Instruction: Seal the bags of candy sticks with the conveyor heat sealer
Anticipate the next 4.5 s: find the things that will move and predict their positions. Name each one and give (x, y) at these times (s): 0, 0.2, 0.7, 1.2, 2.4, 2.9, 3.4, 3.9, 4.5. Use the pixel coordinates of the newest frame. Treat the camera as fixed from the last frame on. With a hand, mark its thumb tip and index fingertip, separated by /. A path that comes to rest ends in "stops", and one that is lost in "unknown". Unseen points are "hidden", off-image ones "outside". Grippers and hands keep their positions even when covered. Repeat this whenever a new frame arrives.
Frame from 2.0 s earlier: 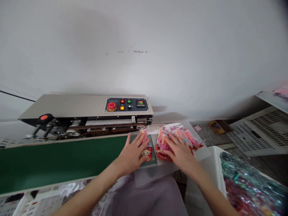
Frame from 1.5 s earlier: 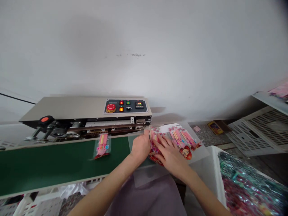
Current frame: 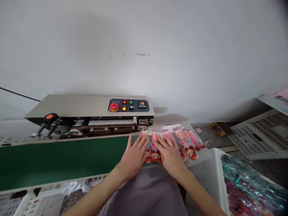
bag of candy sticks: (144, 147) (134, 147) (88, 150) (88, 150) hidden hidden hidden hidden hidden
bag of candy sticks: (155, 147) (151, 147) (148, 147) (105, 150) hidden hidden hidden hidden hidden
bag of candy sticks: hidden hidden (161, 145) (156, 147) (147, 148) (126, 148) (74, 152) (74, 152) hidden
bag of candy sticks: hidden hidden hidden hidden (156, 146) (152, 147) (145, 149) (100, 153) hidden
bag of candy sticks: hidden hidden hidden hidden (165, 145) (160, 145) (157, 148) (154, 148) (29, 161)
bag of candy sticks: hidden hidden hidden hidden hidden hidden (184, 144) (181, 143) (145, 148)
left hand: (149, 153)/(150, 140) (144, 149)/(143, 139) (150, 151)/(151, 139) (158, 153)/(158, 141) (147, 152)/(150, 139) (142, 146)/(143, 137) (148, 153)/(148, 140) (159, 153)/(159, 141) (146, 154)/(149, 142)
right hand: (163, 149)/(153, 141) (158, 148)/(149, 141) (157, 149)/(156, 138) (161, 146)/(158, 138) (158, 150)/(155, 140) (155, 148)/(153, 139) (158, 150)/(153, 140) (175, 144)/(175, 135) (153, 146)/(154, 137)

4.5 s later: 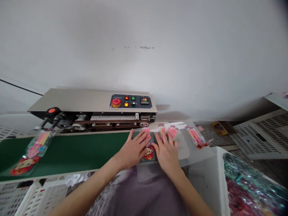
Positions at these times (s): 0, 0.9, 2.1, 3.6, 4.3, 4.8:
bag of candy sticks: (147, 144) (65, 143) hidden hidden hidden hidden
bag of candy sticks: (162, 141) (154, 146) (69, 150) hidden hidden hidden
bag of candy sticks: (171, 139) (166, 141) (147, 144) hidden hidden hidden
bag of candy sticks: hidden (174, 141) (160, 144) (101, 148) (101, 148) hidden
bag of candy sticks: hidden hidden (195, 137) (170, 141) (165, 144) (151, 144)
bag of candy sticks: hidden hidden (199, 137) (173, 143) (176, 146) (164, 146)
left hand: (148, 150)/(151, 138) (155, 150)/(157, 136) (150, 147)/(152, 137) (159, 151)/(161, 142) (172, 153)/(171, 139) (145, 146)/(153, 137)
right hand: (154, 142)/(155, 134) (172, 142)/(170, 134) (164, 146)/(159, 137) (170, 144)/(165, 134) (179, 148)/(175, 138) (165, 146)/(161, 136)

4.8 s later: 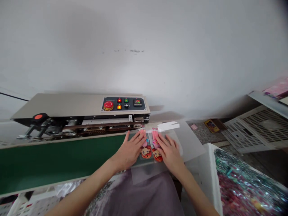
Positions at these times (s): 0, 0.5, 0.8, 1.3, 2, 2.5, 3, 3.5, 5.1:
bag of candy sticks: (145, 145) (104, 145) (104, 145) (104, 145) hidden hidden hidden hidden hidden
bag of candy sticks: (157, 146) (145, 144) (127, 146) (77, 163) hidden hidden hidden hidden hidden
left hand: (140, 148)/(147, 138) (145, 161)/(147, 149) (124, 167)/(132, 155) outside outside outside outside outside outside
right hand: (159, 147)/(155, 137) (149, 145)/(144, 136) (130, 149)/(127, 138) outside outside outside outside outside outside

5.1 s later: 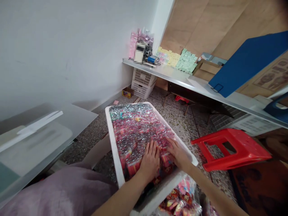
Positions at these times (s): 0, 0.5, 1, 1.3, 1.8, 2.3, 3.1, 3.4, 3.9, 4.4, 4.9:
stack of candy stick bags: (166, 160) (165, 162) (166, 167) (167, 163) (170, 157) (171, 158) (172, 162) (178, 162) (176, 158) (128, 145) (14, 147)
left hand: (161, 164)/(159, 148) (161, 164)/(159, 147) (160, 161)/(159, 146) (162, 164)/(162, 147) (161, 165)/(162, 150) (159, 162)/(167, 151) (165, 167)/(168, 156) (170, 163)/(175, 157) (169, 162)/(171, 153) (118, 147)/(124, 138) outside/(5, 138)
right hand: (172, 154)/(167, 154) (170, 153)/(164, 145) unknown

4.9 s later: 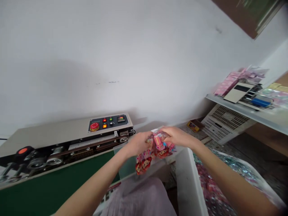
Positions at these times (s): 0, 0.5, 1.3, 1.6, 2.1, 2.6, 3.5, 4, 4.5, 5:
bag of candy sticks: hidden hidden hidden hidden (133, 156) (130, 157) (75, 177) (75, 177) hidden hidden
bag of candy sticks: hidden hidden hidden hidden hidden hidden (135, 154) (130, 157) (110, 165) (51, 187)
left hand: (150, 146)/(155, 143) (149, 144)/(152, 138) (141, 162)/(141, 151) (140, 161)/(141, 149) (138, 157)/(137, 147) (134, 159)/(134, 148) (140, 160)/(138, 147) (135, 161)/(134, 147) (117, 163)/(116, 151) (137, 162)/(137, 151)
right hand: (165, 140)/(158, 137) (161, 138)/(158, 135) (153, 138)/(149, 131) (146, 157)/(142, 148) (144, 157)/(139, 149) (144, 154)/(137, 150) (146, 149)/(142, 142) (141, 154)/(137, 147) (138, 151)/(136, 145) (136, 141)/(136, 141)

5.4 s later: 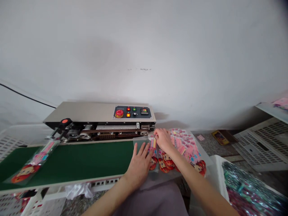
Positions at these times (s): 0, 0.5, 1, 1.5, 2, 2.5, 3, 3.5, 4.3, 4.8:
bag of candy sticks: (153, 153) (151, 154) (146, 157) (154, 161) (155, 151) (145, 152) (101, 156) (101, 156) hidden hidden
bag of candy sticks: hidden hidden hidden hidden hidden (158, 151) (153, 151) (135, 153) (63, 158) hidden
bag of candy sticks: hidden hidden hidden hidden hidden hidden hidden (154, 154) (144, 152) (100, 155)
left hand: (152, 161)/(154, 150) (147, 161)/(152, 151) (154, 142)/(152, 146) (153, 149)/(154, 146) (159, 164)/(160, 147) (149, 161)/(148, 146) (158, 161)/(159, 147) (145, 157)/(144, 146) (145, 154)/(146, 144) (159, 156)/(160, 146)
right hand: (158, 136)/(154, 136) (157, 137)/(154, 139) (156, 139)/(155, 140) (162, 139)/(160, 143) (162, 134)/(158, 133) (160, 155)/(159, 146) (163, 153)/(162, 144) (157, 153)/(155, 144) (159, 155)/(153, 146) (170, 155)/(164, 148)

